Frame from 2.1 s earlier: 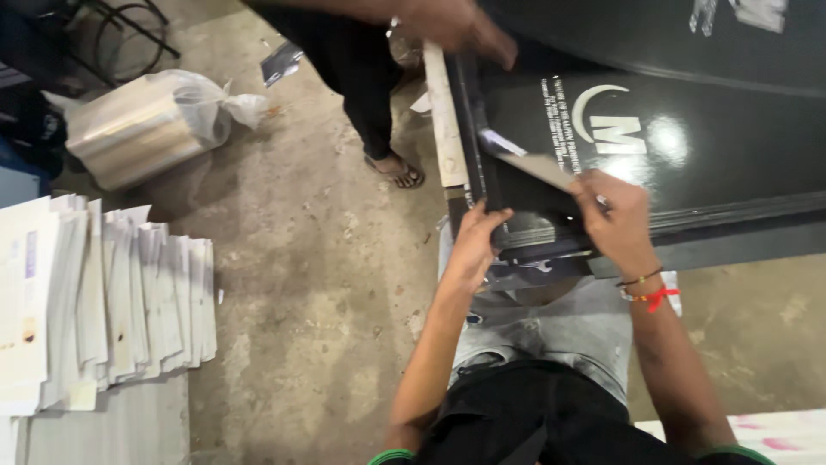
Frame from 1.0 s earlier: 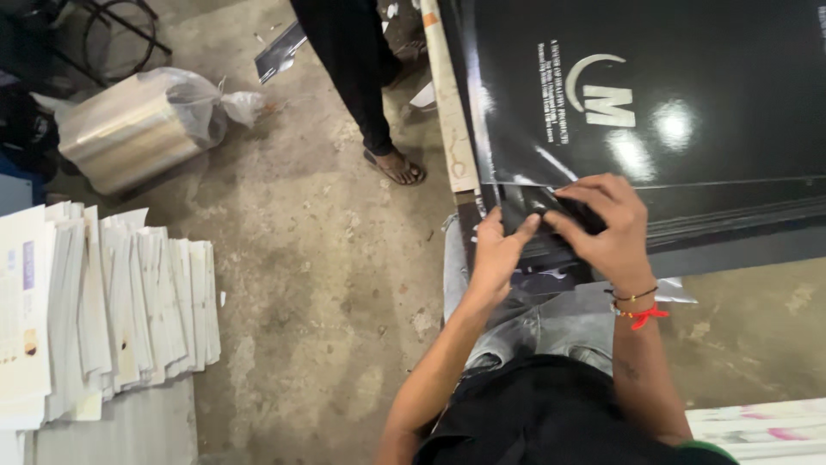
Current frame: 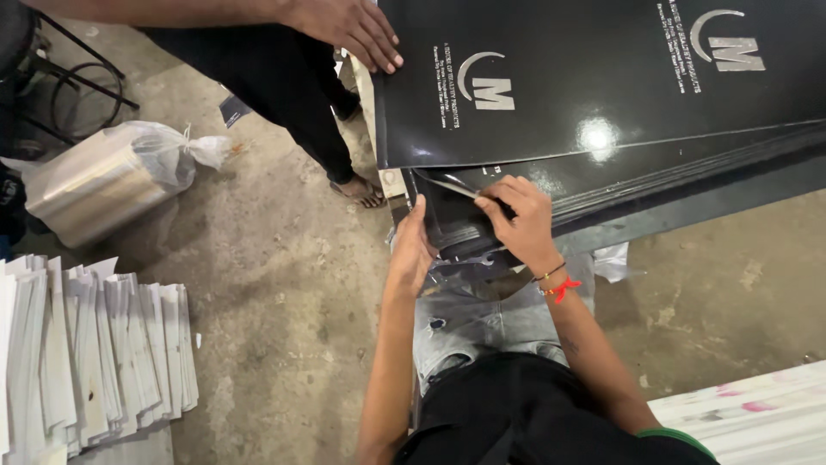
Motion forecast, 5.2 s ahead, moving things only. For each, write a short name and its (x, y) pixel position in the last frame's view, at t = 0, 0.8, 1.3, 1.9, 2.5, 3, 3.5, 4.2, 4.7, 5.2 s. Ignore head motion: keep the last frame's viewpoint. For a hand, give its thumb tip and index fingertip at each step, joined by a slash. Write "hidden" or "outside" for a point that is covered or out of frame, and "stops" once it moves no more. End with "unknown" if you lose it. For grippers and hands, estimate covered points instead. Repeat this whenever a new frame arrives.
glossy black printed sheet: (600, 172) (584, 63) (573, 57) (576, 61) (576, 61) hidden hidden hidden hidden hidden
glossy black printed sheet: hidden hidden hidden (586, 168) (575, 165) (572, 129) (566, 114) (532, 102) (538, 125) (538, 125)
left hand: (421, 203)/(440, 200) (443, 209)/(445, 198) (437, 209)/(443, 202) (446, 209)/(441, 197) (437, 219)/(438, 204) (430, 219)/(430, 202) (441, 219)/(444, 204) (447, 214)/(448, 202) (448, 208)/(445, 200) (422, 206)/(438, 209)
right hand: (478, 196)/(482, 193) (518, 145)/(519, 145) (438, 195)/(435, 176) (454, 238)/(455, 205) (456, 216)/(459, 199) (435, 226)/(450, 184) (485, 153)/(486, 164) (428, 183)/(422, 175) (455, 238)/(464, 198) (462, 199)/(467, 198)

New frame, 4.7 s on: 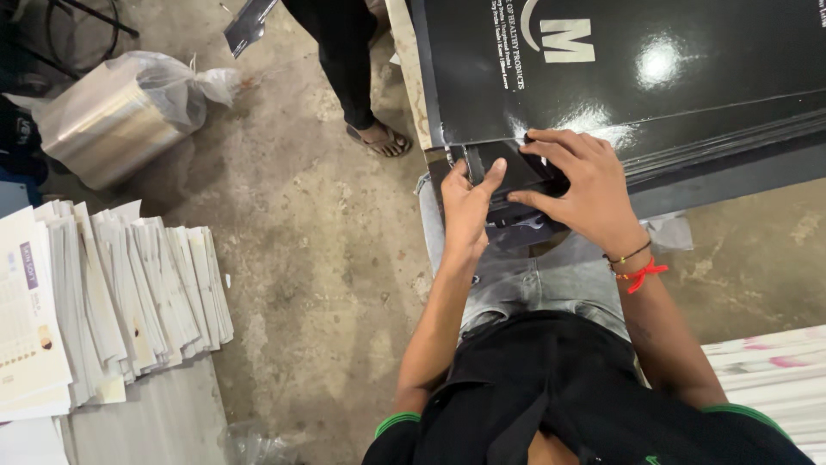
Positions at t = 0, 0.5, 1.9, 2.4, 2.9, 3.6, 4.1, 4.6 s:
glossy black printed sheet: (652, 139) (649, 133) (636, 27) (636, 27) (636, 27) hidden hidden hidden
glossy black printed sheet: hidden hidden hidden (642, 136) (644, 115) (661, 15) outside (665, 14)
left hand: (502, 161)/(497, 152) (468, 158)/(484, 162) (490, 165)/(492, 158) (484, 157)/(496, 153) (466, 168)/(490, 157) (482, 183)/(485, 156) (485, 173)/(493, 160) (487, 174)/(496, 162)
right hand: (514, 197)/(526, 151) (523, 152)/(528, 150) (508, 186)/(501, 161) (522, 173)/(526, 156) (525, 169)/(531, 158) (526, 165)/(530, 153) (590, 111)/(588, 100) (512, 169)/(508, 156)

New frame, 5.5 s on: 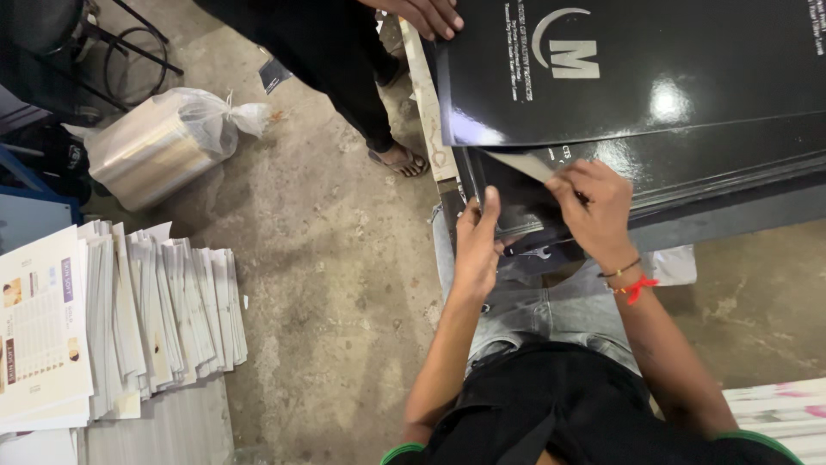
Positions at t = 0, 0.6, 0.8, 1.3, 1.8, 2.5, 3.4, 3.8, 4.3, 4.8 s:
glossy black printed sheet: (652, 158) (652, 90) (661, 67) (619, 86) (619, 86) (619, 86) hidden hidden hidden hidden
glossy black printed sheet: hidden hidden hidden hidden (643, 171) (631, 165) (634, 81) (617, 71) stops
left hand: (492, 190)/(505, 191) (503, 200)/(503, 192) (509, 198)/(506, 196) (505, 199)/(506, 191) (486, 197)/(507, 195) (503, 203)/(507, 195) (499, 198)/(511, 198) stops
right hand: (549, 178)/(553, 178) (557, 167)/(556, 153) (584, 131)/(577, 114) (512, 196)/(504, 177) (516, 230)/(527, 176) (510, 206)/(509, 195) (495, 147)/(484, 134) (511, 182)/(507, 157) (538, 183)/(535, 170) (539, 177)/(545, 170)

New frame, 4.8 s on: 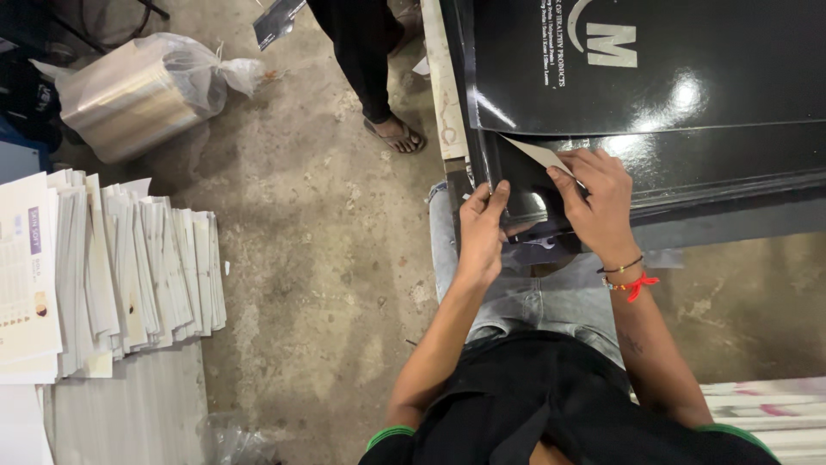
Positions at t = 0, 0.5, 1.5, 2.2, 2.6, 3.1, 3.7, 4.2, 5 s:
glossy black printed sheet: (665, 158) (659, 151) (699, 56) (752, 20) (752, 20) (752, 20) hidden hidden hidden
glossy black printed sheet: hidden hidden hidden (726, 162) (723, 165) (721, 154) (721, 63) (707, 52) (755, 15)
right hand: (550, 170)/(556, 164) (557, 168)/(560, 161) (510, 150)/(504, 121) (551, 210)/(559, 178) (549, 207)/(560, 175) (564, 181)/(567, 170) (608, 129)/(611, 162) (517, 150)/(504, 127) (554, 207)/(553, 180)

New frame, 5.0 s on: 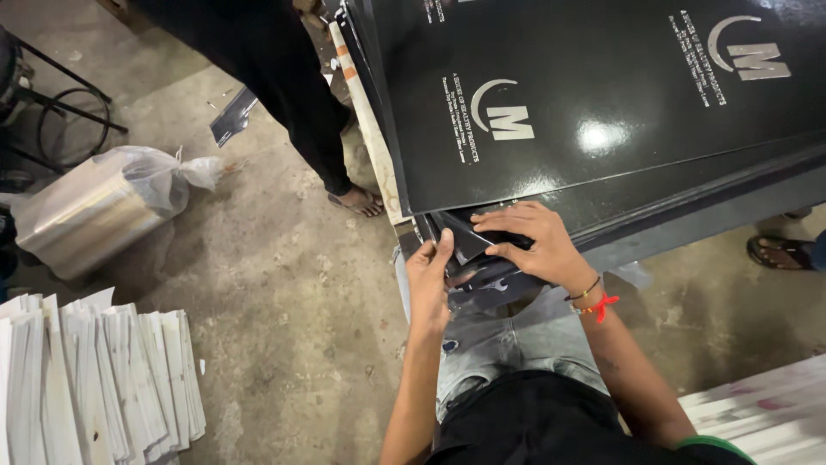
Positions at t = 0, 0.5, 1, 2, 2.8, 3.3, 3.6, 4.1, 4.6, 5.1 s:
glossy black printed sheet: (600, 198) (596, 186) (591, 113) (568, 118) (568, 118) hidden hidden hidden hidden hidden
glossy black printed sheet: hidden hidden hidden hidden (574, 209) (581, 170) (572, 129) (563, 117) (575, 113) (575, 113)
left hand: (446, 233)/(459, 238) (454, 244)/(460, 237) (457, 240)/(458, 236) (457, 245)/(464, 239) (434, 229)/(456, 233) (453, 242)/(459, 231) (454, 239)/(459, 228) (456, 242)/(461, 229) (464, 241)/(463, 234) (438, 229)/(455, 233)
right hand: (488, 252)/(481, 228) (496, 224)/(498, 212) (494, 225)/(496, 214) (471, 238)/(464, 224) (487, 234)/(484, 221) (488, 225)/(485, 215) (493, 210)/(488, 203) (449, 205)/(435, 197) (490, 267)/(483, 235) (498, 220)/(499, 216)

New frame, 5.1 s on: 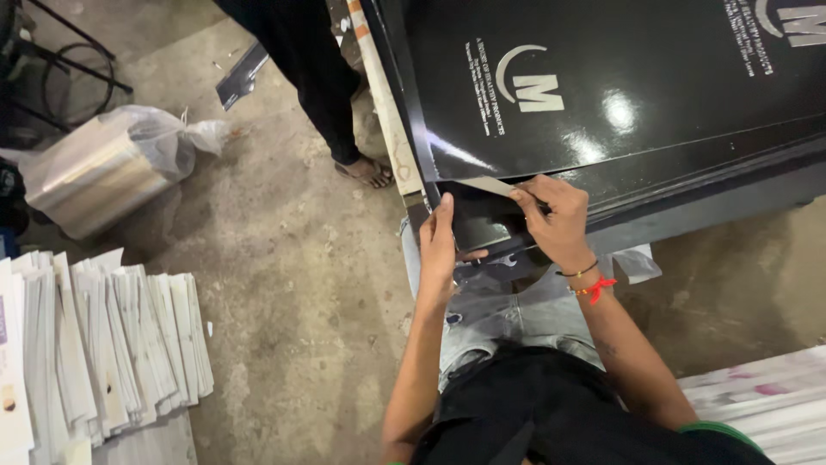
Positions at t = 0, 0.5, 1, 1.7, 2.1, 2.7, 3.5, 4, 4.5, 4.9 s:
glossy black printed sheet: (619, 174) (631, 155) (620, 84) (618, 69) (622, 49) (622, 49) hidden hidden hidden hidden
glossy black printed sheet: hidden hidden hidden hidden hidden (624, 168) (624, 90) (625, 67) (614, 69) (614, 69)
left hand: (449, 199)/(465, 204) (465, 208)/(472, 202) (467, 202)/(469, 198) (468, 203)/(471, 205) (467, 213)/(474, 203) (472, 201)/(473, 202) (468, 206)/(474, 203) (466, 210)/(470, 204) (468, 207)/(468, 205) (468, 201)/(471, 204)
right hand: (512, 191)/(514, 188) (513, 208)/(510, 194) (507, 185)/(516, 177) (464, 162)/(454, 151) (487, 208)/(483, 188) (494, 229)/(497, 186) (522, 176)/(522, 170) (458, 175)/(451, 156) (498, 231)/(494, 197) (504, 234)/(504, 192)

